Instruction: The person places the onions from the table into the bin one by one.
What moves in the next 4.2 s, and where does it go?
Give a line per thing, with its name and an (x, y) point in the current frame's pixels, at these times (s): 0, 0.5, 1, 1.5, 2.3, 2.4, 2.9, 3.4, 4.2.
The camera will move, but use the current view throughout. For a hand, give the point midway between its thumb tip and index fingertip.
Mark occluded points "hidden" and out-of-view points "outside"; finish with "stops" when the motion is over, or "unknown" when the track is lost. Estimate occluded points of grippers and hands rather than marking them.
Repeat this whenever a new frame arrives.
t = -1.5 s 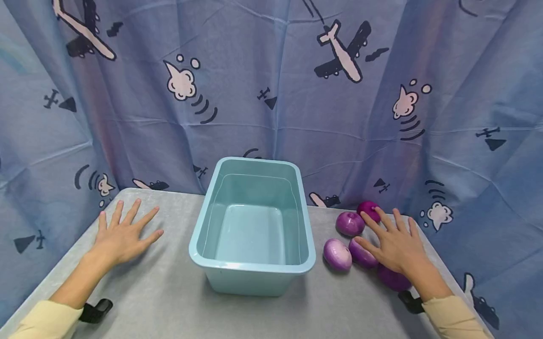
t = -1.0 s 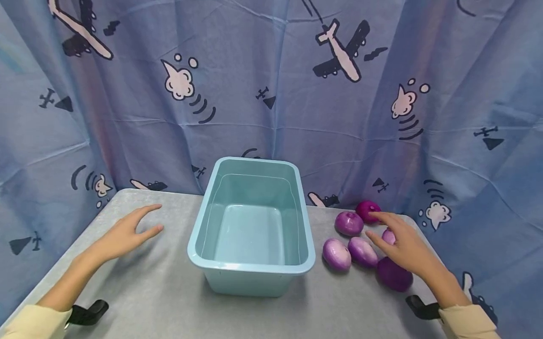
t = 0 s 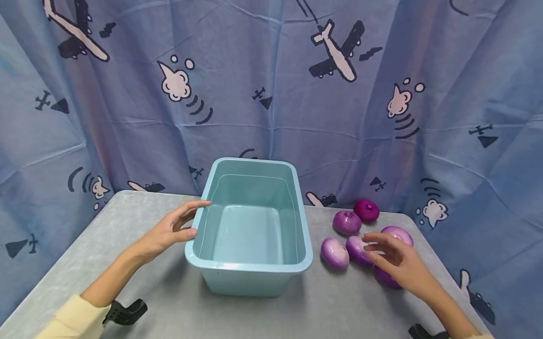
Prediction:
dark purple onion with pale underside: (388, 276) (388, 276) (388, 276) (388, 276) (393, 271) (392, 270) (396, 270) (404, 255) (373, 226)
right hand: (374, 245) (393, 245) (416, 253) (409, 265) (399, 265) (398, 265) (404, 264) (413, 248) (383, 222)

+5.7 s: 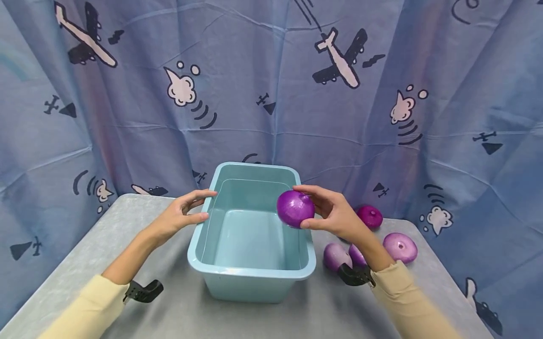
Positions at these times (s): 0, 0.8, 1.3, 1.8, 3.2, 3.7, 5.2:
dark purple onion with pale underside: (295, 208) (274, 261) stops
right hand: (306, 206) (310, 207) (342, 214) (362, 222) (422, 237) (419, 240) (410, 241)

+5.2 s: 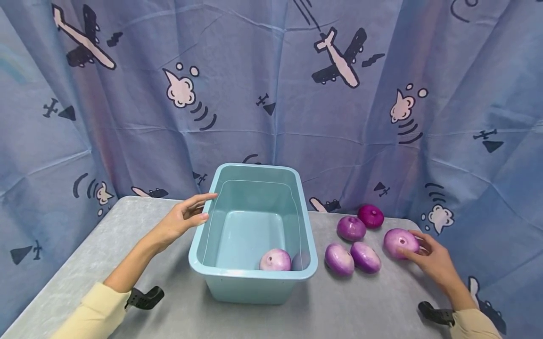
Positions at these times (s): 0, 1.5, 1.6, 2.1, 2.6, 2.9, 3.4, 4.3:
large pink-purple onion: (400, 244) (385, 222) (382, 222) (367, 218) (353, 214) (343, 211) (322, 206) (238, 259)
right hand: (411, 240) (396, 219) (392, 219) (377, 214) (365, 209) (354, 206) (334, 202) (309, 203)

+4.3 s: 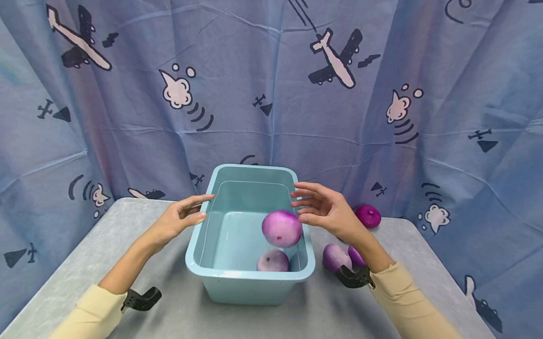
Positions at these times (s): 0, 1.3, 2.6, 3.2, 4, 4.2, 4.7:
right hand: (306, 203) (353, 229) (387, 243) (385, 251) (374, 253) stops

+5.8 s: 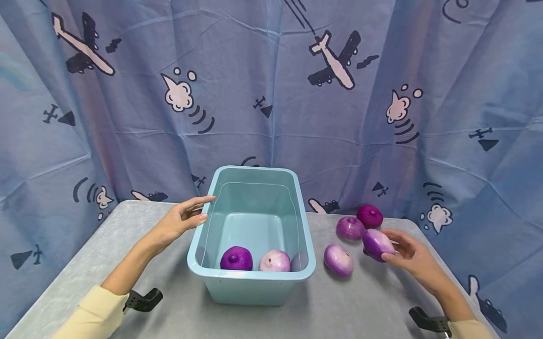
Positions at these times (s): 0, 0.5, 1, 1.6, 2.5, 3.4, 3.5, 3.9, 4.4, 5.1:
purple and white onion: (378, 245) (376, 238) (366, 231) (349, 222) (326, 206) (245, 268) stops
right hand: (388, 241) (387, 233) (378, 227) (361, 219) (338, 204) (306, 205) (308, 205) (326, 207) (346, 219) (358, 232)

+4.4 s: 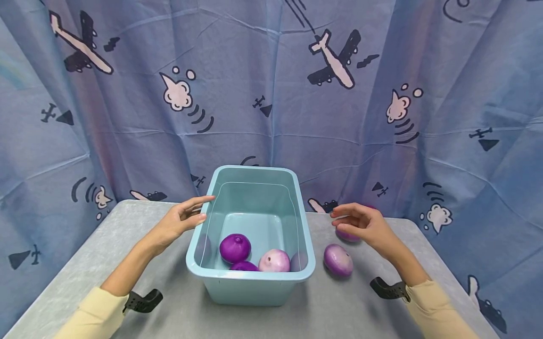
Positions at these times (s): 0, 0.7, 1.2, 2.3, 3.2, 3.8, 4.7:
pale lilac onion: (338, 261) (338, 261) (338, 261) (338, 260) (349, 250) (350, 244) (347, 228)
right hand: (345, 219) (357, 233) (357, 250) (346, 254) (359, 246) (360, 239) (357, 223)

